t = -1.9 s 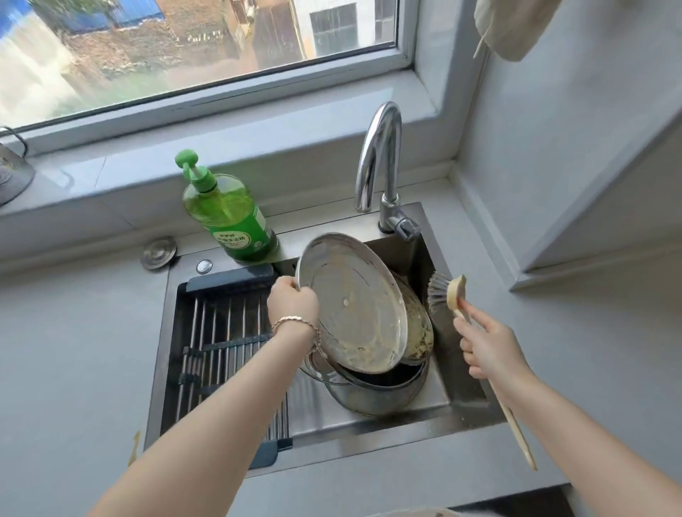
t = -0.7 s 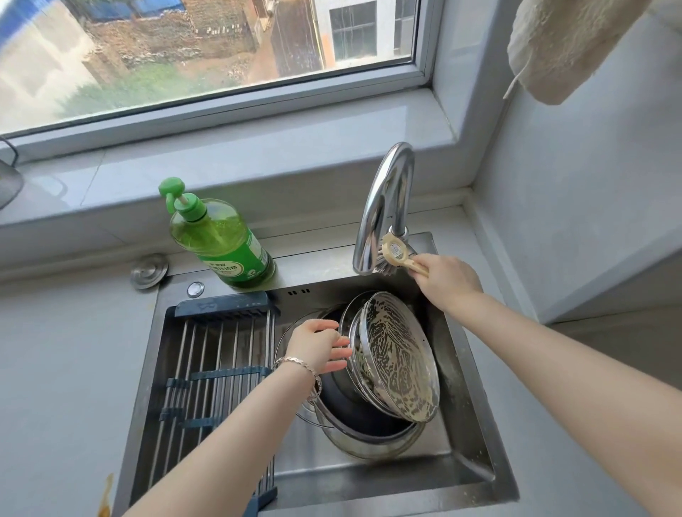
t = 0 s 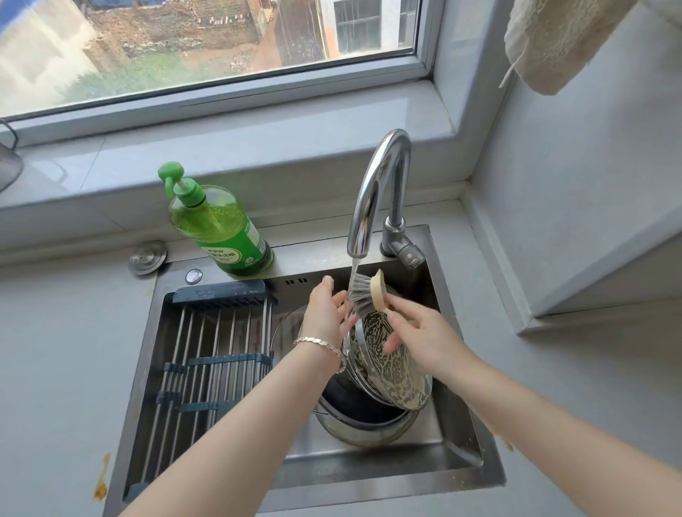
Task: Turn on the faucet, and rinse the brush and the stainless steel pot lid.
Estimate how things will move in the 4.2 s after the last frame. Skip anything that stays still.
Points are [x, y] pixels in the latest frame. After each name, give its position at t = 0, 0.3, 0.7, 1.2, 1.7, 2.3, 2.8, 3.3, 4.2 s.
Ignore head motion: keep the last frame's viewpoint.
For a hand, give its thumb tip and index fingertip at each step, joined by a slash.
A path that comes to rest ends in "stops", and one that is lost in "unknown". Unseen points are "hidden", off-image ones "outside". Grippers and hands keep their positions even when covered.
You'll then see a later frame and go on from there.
wooden dish brush: [400, 320] [401, 407] [391, 413] [381, 422] [377, 426] [380, 376] [489, 377] [509, 341] [492, 383]
steel pot lid with white knob: [392, 360] [392, 360] [392, 360] [392, 360] [392, 360] [392, 360] [392, 351] [381, 352] [354, 362]
left hand: [331, 279]/[338, 281] [357, 293]/[359, 294] [352, 284]/[358, 299] [331, 290]/[336, 323] [337, 288]/[361, 294] [334, 309]/[338, 321] [376, 347]/[368, 365] [343, 363]/[341, 372] [282, 396]/[293, 348]
right hand: [385, 306]/[375, 281] [368, 323]/[356, 303] [366, 327]/[354, 304] [359, 336]/[350, 315] [358, 336]/[347, 309] [395, 350]/[373, 327] [476, 339]/[470, 339] [489, 351]/[500, 326] [335, 352]/[346, 301]

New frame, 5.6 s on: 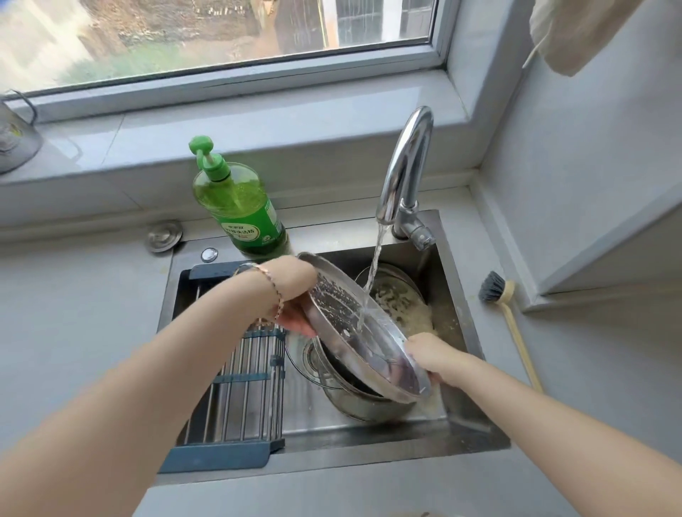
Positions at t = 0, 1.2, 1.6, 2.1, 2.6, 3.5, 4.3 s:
steel pot lid with white knob: [360, 328] [364, 337] [387, 307] [369, 351] [373, 339] [362, 317] [400, 288]
left hand: [310, 288]/[311, 308] [282, 306]/[275, 332] [316, 340]/[321, 362] [361, 338]/[341, 336] [329, 291]/[349, 311] [320, 274]/[336, 263] [370, 233]/[379, 236]
right hand: [411, 350]/[402, 363] [436, 321]/[427, 332] [450, 239]/[441, 231] [423, 332]/[414, 345] [446, 261]/[435, 281] [326, 253]/[328, 232] [425, 305]/[426, 324]

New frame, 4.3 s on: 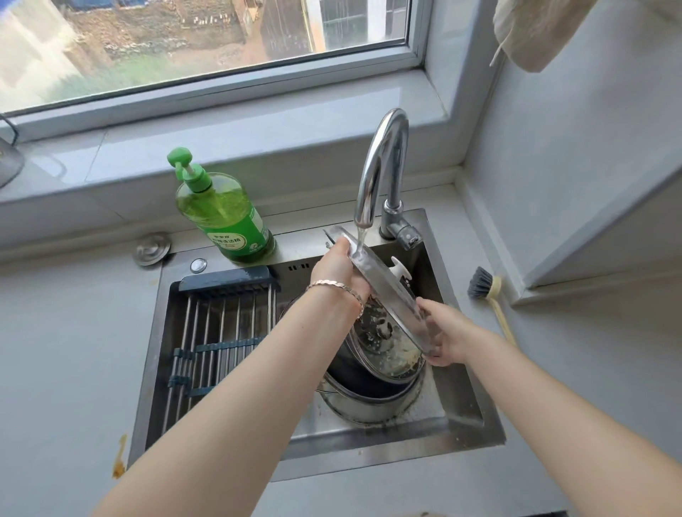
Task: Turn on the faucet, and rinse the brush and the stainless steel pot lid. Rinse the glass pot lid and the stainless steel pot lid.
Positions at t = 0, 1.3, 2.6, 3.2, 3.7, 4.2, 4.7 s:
steel pot lid with white knob: [384, 290] [383, 369] [223, 350] [215, 353] [228, 353] stops
glass pot lid with black knob: [386, 337] [386, 337] [386, 337] [386, 337] [361, 323] [348, 342] [325, 352]
left hand: [352, 236]/[361, 239] [341, 345]/[324, 342] [197, 366]/[203, 367] [240, 343]/[240, 325] [283, 352]/[288, 343] [321, 323]/[321, 337] [297, 358]/[295, 332]
right hand: [413, 304]/[415, 323] [439, 339]/[439, 362] [254, 338]/[261, 329] [299, 340]/[302, 332] [361, 366]/[372, 363] [387, 358]/[391, 356] [417, 316]/[417, 325]

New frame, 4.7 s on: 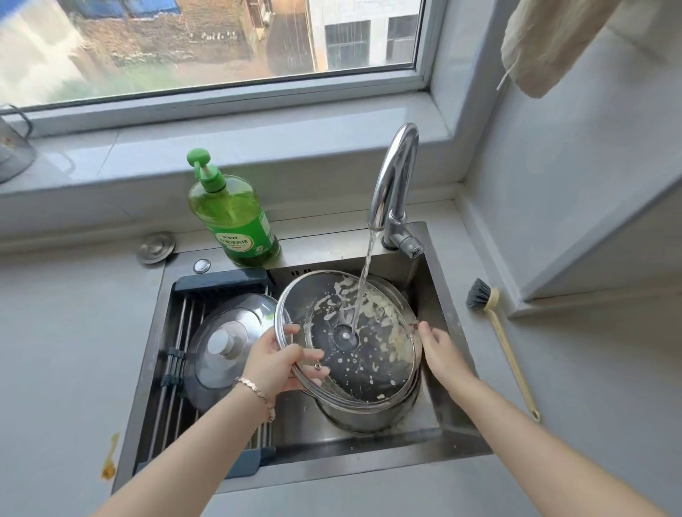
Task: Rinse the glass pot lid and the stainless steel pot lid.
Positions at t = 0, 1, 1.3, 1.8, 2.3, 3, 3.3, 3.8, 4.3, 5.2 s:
glass pot lid with black knob: [346, 337] [353, 336] [358, 317] [336, 339] [364, 333] [365, 323] [353, 346] [371, 369] [365, 342] [227, 339]
left hand: [303, 357]/[301, 332] [306, 330]/[298, 302] [350, 381]/[320, 359] [312, 312]/[319, 321] [293, 317]/[308, 330] [290, 312]/[306, 330] [305, 303]/[314, 312] [316, 336]/[325, 344] [298, 338]/[310, 341] [195, 346]/[184, 341]
right hand: [419, 321]/[418, 331] [408, 342]/[401, 344] [419, 310]/[412, 310] [411, 320]/[407, 331] [428, 295]/[415, 305] [436, 302]/[421, 309] [403, 339]/[388, 356] [426, 363]/[419, 382] [433, 304]/[423, 329] [262, 314]/[267, 317]

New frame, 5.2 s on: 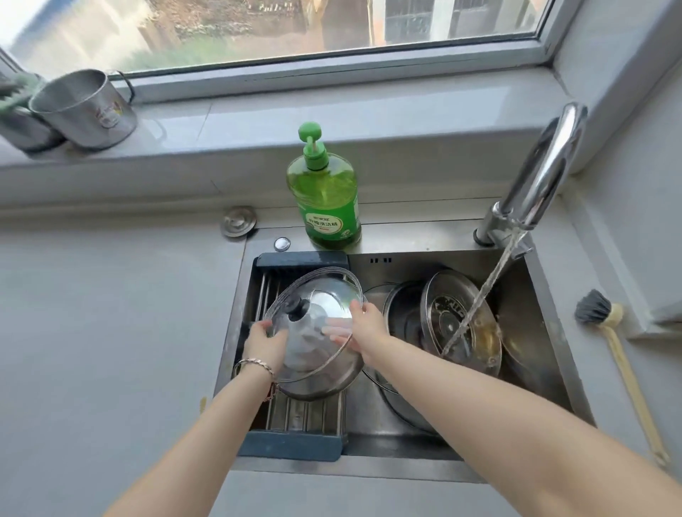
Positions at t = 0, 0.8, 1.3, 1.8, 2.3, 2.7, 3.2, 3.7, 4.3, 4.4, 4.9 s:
domed steel lid with glass centre and purple knob: [460, 323] [461, 323] [466, 327] [458, 331] [456, 309] [481, 342] [474, 373] [473, 343] [484, 338] [478, 331] [432, 324]
left hand: [285, 327]/[271, 320] [363, 314]/[367, 305] [397, 330]/[400, 328] [407, 345]/[400, 333] [393, 322]/[392, 313] [405, 351]/[400, 349] [513, 388]/[440, 372] [411, 282]/[411, 324] [393, 326]/[418, 338] [396, 329]/[417, 340] [378, 295]/[387, 312]
right hand: [350, 302]/[350, 304] [434, 376]/[444, 352] [464, 356]/[467, 355] [490, 373]/[494, 329] [552, 301]/[530, 299] [577, 298]/[549, 298] [508, 378]/[494, 383] [534, 329]/[517, 345] [562, 290]/[545, 309] [557, 275]/[543, 294] [461, 312]/[477, 286]

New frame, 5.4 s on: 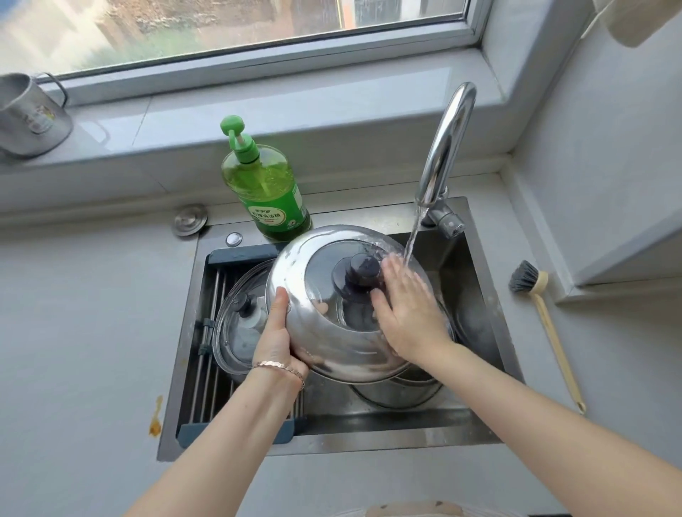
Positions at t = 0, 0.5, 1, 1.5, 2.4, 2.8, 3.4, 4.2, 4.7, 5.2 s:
domed steel lid with glass centre and purple knob: [350, 303] [393, 321] [418, 289] [430, 276] [324, 337] [265, 326] [249, 318] [257, 317] stops
dark grey pot lid with steel rim: [396, 324] [396, 324] [396, 324] [396, 324] [396, 324] [396, 324] [396, 324] [393, 324] [387, 299] [399, 327]
left hand: [291, 285]/[315, 301] [331, 242]/[353, 280] [366, 221]/[385, 237] [367, 220]/[372, 237] [258, 283]/[270, 304] [228, 322]/[238, 340] [228, 323]/[220, 333] [314, 333]/[327, 332] [364, 319]/[359, 329] [361, 329]/[361, 318]
right hand: [373, 286]/[384, 253] [354, 237]/[349, 234] [387, 232]/[377, 219] [484, 279]/[467, 287] [376, 318]/[371, 334] [289, 293]/[339, 256] [268, 286]/[311, 265] [382, 385]/[383, 371] [415, 317]/[408, 310] [426, 346]/[428, 353]

